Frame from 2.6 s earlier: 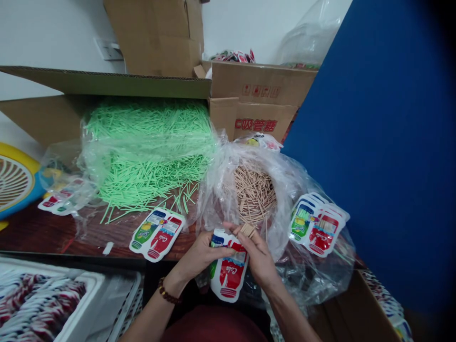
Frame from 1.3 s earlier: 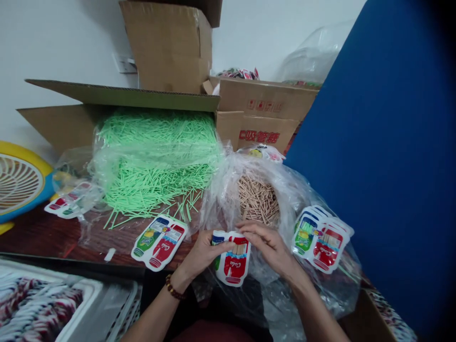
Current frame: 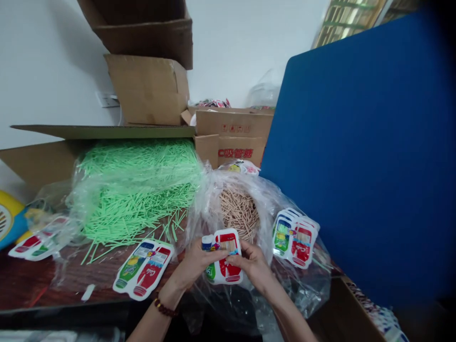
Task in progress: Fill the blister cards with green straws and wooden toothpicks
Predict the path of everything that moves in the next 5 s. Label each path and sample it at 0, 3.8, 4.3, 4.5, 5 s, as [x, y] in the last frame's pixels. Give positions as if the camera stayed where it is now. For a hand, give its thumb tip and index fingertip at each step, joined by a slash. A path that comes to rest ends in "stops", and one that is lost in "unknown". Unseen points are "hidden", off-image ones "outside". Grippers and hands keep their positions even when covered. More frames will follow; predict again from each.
cola and lime bottle-shaped pouch: [222, 256] [245, 278] [236, 281] [253, 289] [258, 275]
small bunch of tan sticks: [228, 246] [253, 268] [244, 273] [262, 277] [267, 266]
left hand: [228, 252]/[227, 247] [262, 278]/[244, 253] [250, 278]/[232, 255] [261, 280]/[255, 266] [266, 269]/[264, 267]

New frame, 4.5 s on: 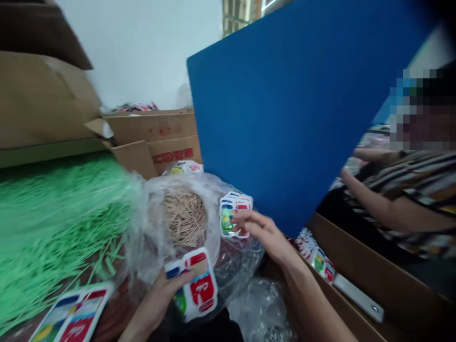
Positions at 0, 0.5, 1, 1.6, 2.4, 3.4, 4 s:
cola and lime bottle-shaped pouch: [191, 284] [195, 268] [216, 241] [232, 221] [233, 223] [230, 221] hidden
small bunch of tan sticks: [199, 268] [202, 255] hidden hidden hidden hidden hidden
left hand: [195, 272]/[194, 260] [200, 258]/[202, 257] [185, 253]/[185, 243] [173, 263]/[177, 258] [166, 268]/[172, 263] [221, 232]/[215, 214] [230, 232]/[222, 209]
right hand: [247, 227]/[239, 222] [204, 260]/[205, 256] unknown

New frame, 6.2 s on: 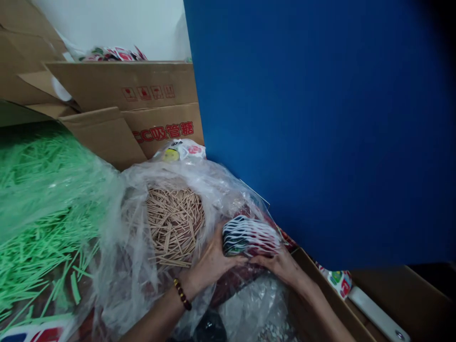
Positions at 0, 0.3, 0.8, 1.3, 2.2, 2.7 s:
stack of bottle-shaped pouches: [251, 237] [250, 231] [159, 270] hidden hidden hidden
left hand: [249, 257]/[235, 221] [245, 248]/[235, 219] [141, 306]/[139, 248] unknown
right hand: [253, 254]/[251, 228] [251, 253]/[248, 225] [173, 287]/[167, 260] unknown

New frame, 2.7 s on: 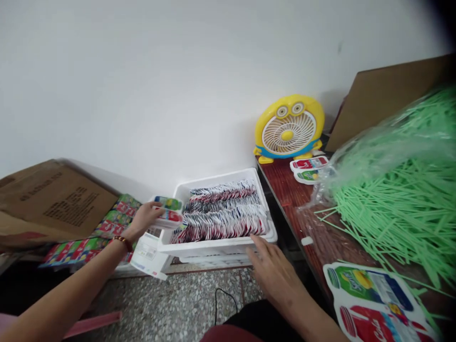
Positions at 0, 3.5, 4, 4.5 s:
stack of bottle-shaped pouches: [167, 213] hidden [192, 215] hidden
right hand: [258, 262]/[247, 250] [293, 312]/[280, 301] [294, 312]/[279, 299] [301, 335]/[296, 314]

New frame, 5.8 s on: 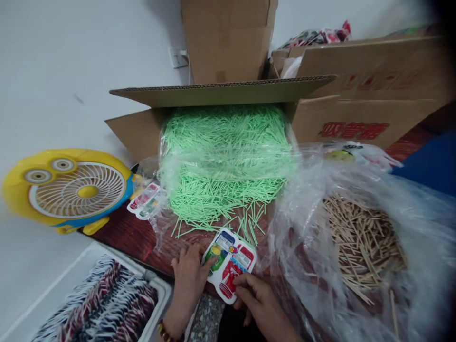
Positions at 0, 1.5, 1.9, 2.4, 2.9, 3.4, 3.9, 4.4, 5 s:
cola and lime bottle-shaped pouch: [229, 264] [247, 334] [248, 330] [238, 312] [242, 313] [259, 320] [268, 329] [260, 326] [278, 333]
small bunch of green straws: hidden hidden hidden hidden hidden [248, 201] [255, 217] [271, 220] [282, 264]
left hand: [212, 256]/[205, 255] [243, 298]/[238, 292] [236, 294]/[228, 310] [218, 298]/[218, 318] [222, 297]/[226, 309] [241, 300]/[240, 317] [248, 302]/[242, 324] [243, 289]/[238, 306] [255, 288]/[247, 311]
right hand: [236, 287]/[233, 289] [248, 276]/[256, 287] [244, 284]/[258, 298] [212, 208]/[210, 209] [212, 206]/[210, 206] [246, 208]/[243, 211] [253, 220]/[249, 220] [270, 215]/[268, 212] [284, 262]/[275, 253]

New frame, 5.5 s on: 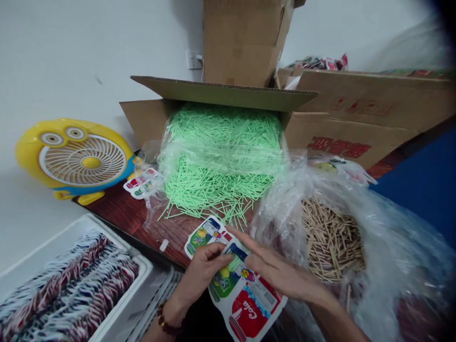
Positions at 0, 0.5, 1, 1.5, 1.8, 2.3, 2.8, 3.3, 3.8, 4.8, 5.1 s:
cola and lime bottle-shaped pouch: [247, 290] [248, 263] [251, 259] [248, 267] [247, 278] [279, 295] [297, 304] [292, 304] [279, 299] [293, 312] [288, 312]
left hand: [232, 256]/[228, 265] [238, 256]/[241, 248] [245, 256]/[245, 248] [250, 263]/[244, 244] [258, 263]/[251, 256] [291, 280]/[285, 282] [300, 288]/[299, 291] [300, 295]/[294, 299] [286, 287]/[281, 290] [301, 298]/[296, 302] [295, 297]/[291, 299]
right hand: [244, 257]/[232, 228] [253, 251]/[250, 257] [254, 247]/[254, 250] [256, 254]/[257, 258] [259, 255]/[260, 261] [295, 272]/[298, 286] [308, 279]/[312, 292] [309, 205]/[307, 203] [306, 210]/[309, 212] [338, 235]/[334, 242] [339, 247]/[331, 244]

